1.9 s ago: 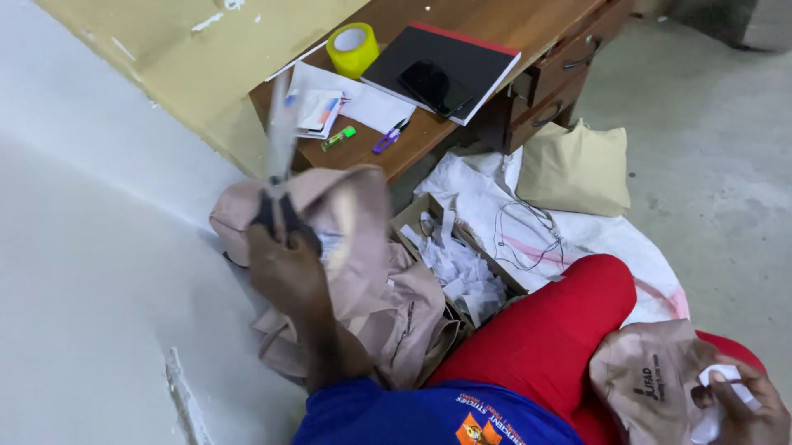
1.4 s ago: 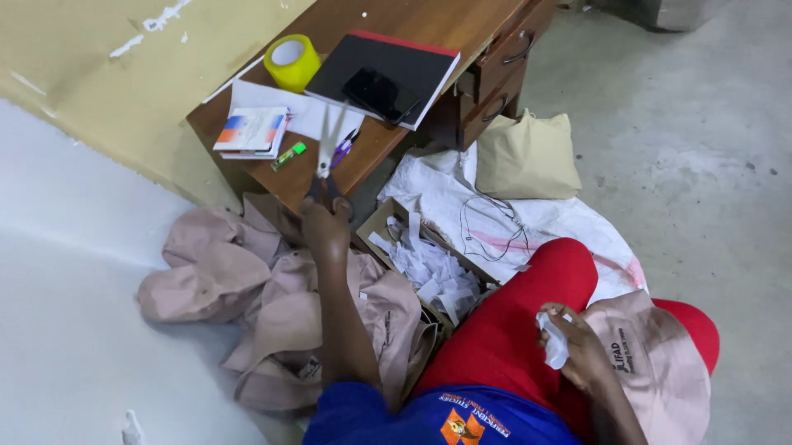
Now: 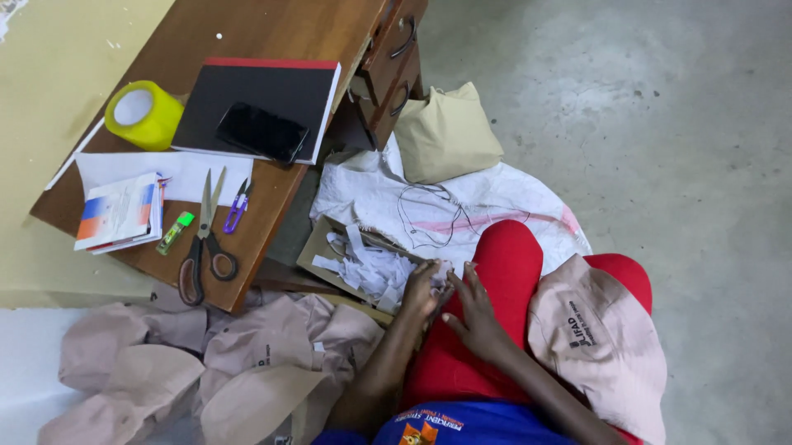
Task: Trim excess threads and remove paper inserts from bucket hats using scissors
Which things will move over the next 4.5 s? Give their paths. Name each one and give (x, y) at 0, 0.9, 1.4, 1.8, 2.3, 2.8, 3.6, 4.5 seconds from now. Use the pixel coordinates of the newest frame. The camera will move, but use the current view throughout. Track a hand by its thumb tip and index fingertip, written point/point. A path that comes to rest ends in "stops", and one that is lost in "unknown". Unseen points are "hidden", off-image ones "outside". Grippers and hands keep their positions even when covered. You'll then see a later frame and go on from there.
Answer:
purple thread snips: (238, 208) (238, 208) (238, 208) (238, 208) (238, 208) (259, 207) (561, 376) (584, 383)
beige bucket hat with logo: (594, 340) (591, 346) (602, 361) (609, 327) (641, 367) (606, 388) (608, 382) (620, 391)
left hand: (443, 259)/(442, 260) (496, 273)/(500, 275) (550, 331)/(550, 313) (627, 418)/(636, 374) (306, 251)/(304, 242) (256, 229)/(254, 215) (553, 389)/(591, 369) (572, 388)/(611, 378)
right hand: (444, 313)/(448, 273) (618, 342)/(640, 349) (612, 392)/(593, 382) (613, 357)/(600, 354) (687, 390)/(686, 378) (657, 397)/(619, 382) (639, 418)/(611, 376) (624, 438)/(616, 374)

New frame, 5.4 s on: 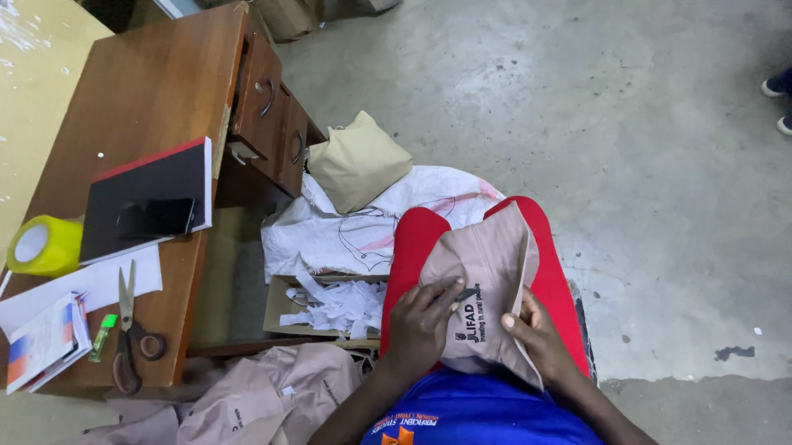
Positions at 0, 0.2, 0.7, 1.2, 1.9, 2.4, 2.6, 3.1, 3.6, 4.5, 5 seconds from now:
purple thread snips: (459, 295) (458, 297) (455, 309) (461, 312) (459, 303) (459, 323) stops
left hand: (449, 304)/(459, 278) (450, 305)/(461, 281) (450, 319)/(460, 290) (455, 318)/(464, 288) (452, 312)/(465, 288) (455, 329)/(463, 301) (452, 332)/(461, 301) (452, 330)/(462, 302) (455, 331)/(466, 303) stops
right hand: (504, 318)/(497, 279) (508, 312)/(495, 282) (509, 302)/(495, 279) (507, 308)/(497, 285) (508, 307)/(500, 288) (519, 291)/(505, 297) (522, 291)/(511, 295) (523, 293)/(510, 291) (518, 290)/(507, 300) (514, 292)/(513, 307) (519, 282)/(473, 291)

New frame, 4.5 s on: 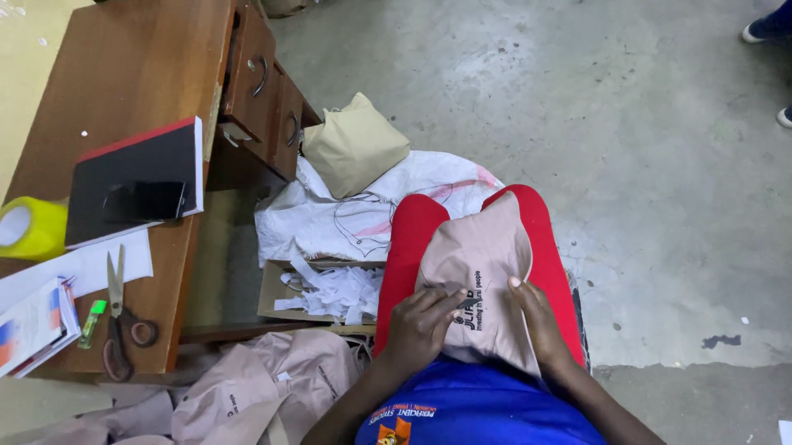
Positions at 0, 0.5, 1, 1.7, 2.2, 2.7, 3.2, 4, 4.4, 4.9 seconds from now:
beige bucket hat with logo: (479, 279) (481, 279) (481, 279) (482, 279) (483, 280) (482, 281) (485, 281) (505, 266) (500, 266) (498, 267)
right hand: (514, 282)/(512, 297) (520, 273)/(473, 280) (525, 271)/(494, 269) (519, 274)/(472, 280) (521, 276)/(489, 271) (524, 281)/(507, 283) (491, 324)/(487, 305) (506, 309)/(502, 285) (502, 312)/(495, 284) (502, 308)/(500, 291)

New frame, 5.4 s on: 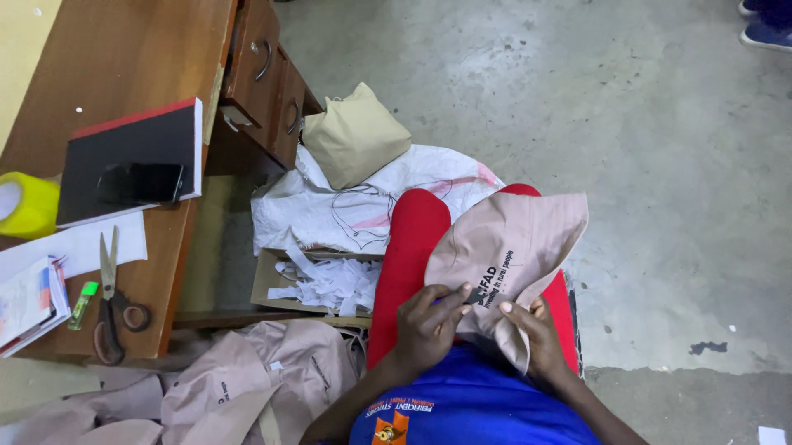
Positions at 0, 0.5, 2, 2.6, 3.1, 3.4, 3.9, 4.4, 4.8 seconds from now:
purple thread snips: (465, 299) (466, 299) (457, 296) (438, 295) (409, 293) (329, 262) (136, 275) (141, 285) (141, 285)
beige bucket hat with logo: (504, 266) (505, 267) (515, 267) (512, 263) (468, 275) (487, 261) (526, 256) (465, 281) (478, 282)
left hand: (467, 304)/(467, 285) (462, 301)/(467, 288) (453, 301)/(452, 280) (450, 304)/(448, 266) (433, 313)/(454, 289) (335, 253)/(329, 227) (148, 275)/(133, 276) (422, 263)/(407, 263) (455, 282)/(455, 278)
right hand: (500, 305)/(495, 302) (512, 305)/(515, 291) (529, 313)/(493, 278) (507, 314)/(512, 286) (489, 327)/(482, 294) (492, 313)/(489, 295) (508, 284)/(467, 228) (429, 314)/(427, 282) (465, 260)/(466, 253)

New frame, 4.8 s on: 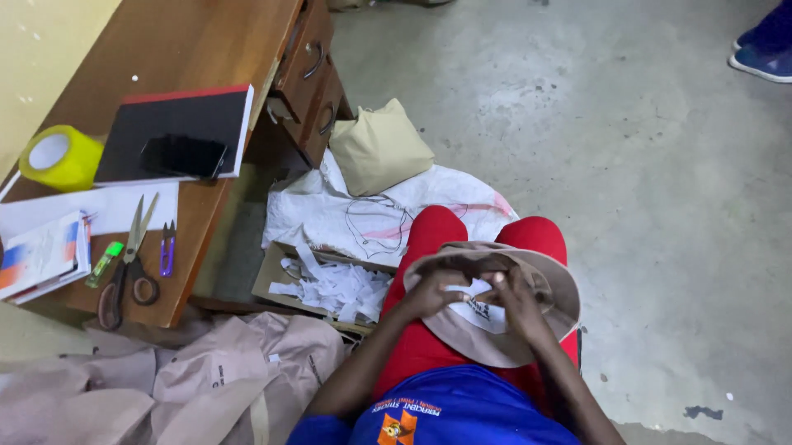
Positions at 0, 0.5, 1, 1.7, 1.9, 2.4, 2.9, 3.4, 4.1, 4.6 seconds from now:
beige bucket hat with logo: (493, 300) (478, 284) (469, 274) (483, 254) (485, 255) (493, 263) (485, 257) (488, 264) (502, 254) (495, 253)
white paper insert: (478, 305) (456, 278) (463, 258) (480, 244) (490, 246) (488, 246) (483, 251) (487, 243) (492, 241) (489, 236)
left hand: (467, 298)/(467, 294) (424, 258)/(420, 252) (441, 254)/(418, 232) (454, 269)/(431, 246) (463, 270)/(471, 257) (480, 296)/(478, 296) (465, 289)/(470, 271) (473, 295)/(467, 294) (126, 281)/(111, 280) (138, 276)/(127, 282)
right hand: (487, 275)/(487, 269) (498, 274)/(492, 281) (471, 271)/(471, 273) (468, 261)/(473, 253) (472, 258)/(477, 253) (476, 232)/(489, 242) (464, 232)/(489, 221) (478, 266)/(494, 256) (485, 255)/(485, 266) (484, 250)/(482, 254)

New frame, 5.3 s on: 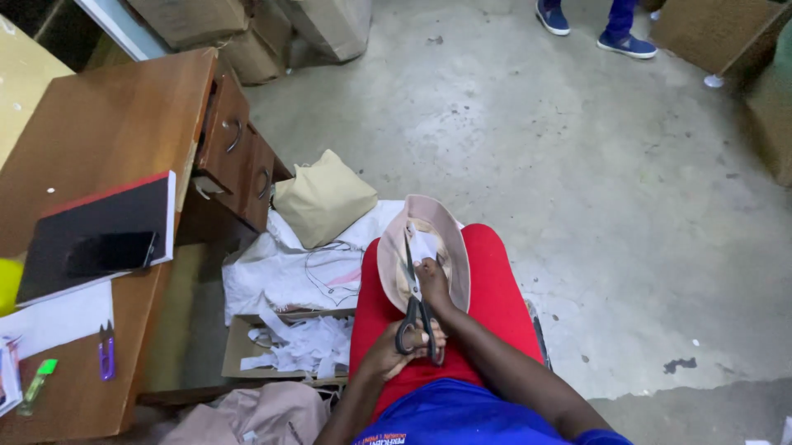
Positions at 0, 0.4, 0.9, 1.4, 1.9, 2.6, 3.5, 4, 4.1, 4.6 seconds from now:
large black-handled scissors: (416, 294) (406, 325) (410, 321) (406, 312) (403, 300) (394, 288) (384, 281) (374, 280) (371, 284) (359, 300)
beige bucket hat with logo: (424, 257) (429, 260) (429, 259) (421, 258) (418, 256) (421, 256) (409, 271) (411, 259) (416, 256) (425, 224)
white paper insert: (423, 248) (424, 246) (424, 248) (421, 247) (420, 245) (417, 252) (403, 263) (405, 277) (425, 276) (431, 267)
left hand: (428, 337)/(438, 326) (406, 370)/(414, 369) (408, 354)/(417, 364) (416, 344)/(411, 349) (409, 330)/(403, 336) (396, 323)/(388, 332) (387, 312)/(385, 324) (363, 313)/(354, 313) (357, 313)/(351, 313) (349, 339)/(347, 334)
right hand: (417, 261)/(421, 274) (421, 255)/(425, 266) (421, 252)/(423, 263) (417, 259)/(417, 262) (417, 258)/(416, 262) (412, 264)/(410, 268) (396, 275)/(399, 276) (405, 247)/(395, 260) (420, 233)/(399, 254) (406, 220)/(414, 215)

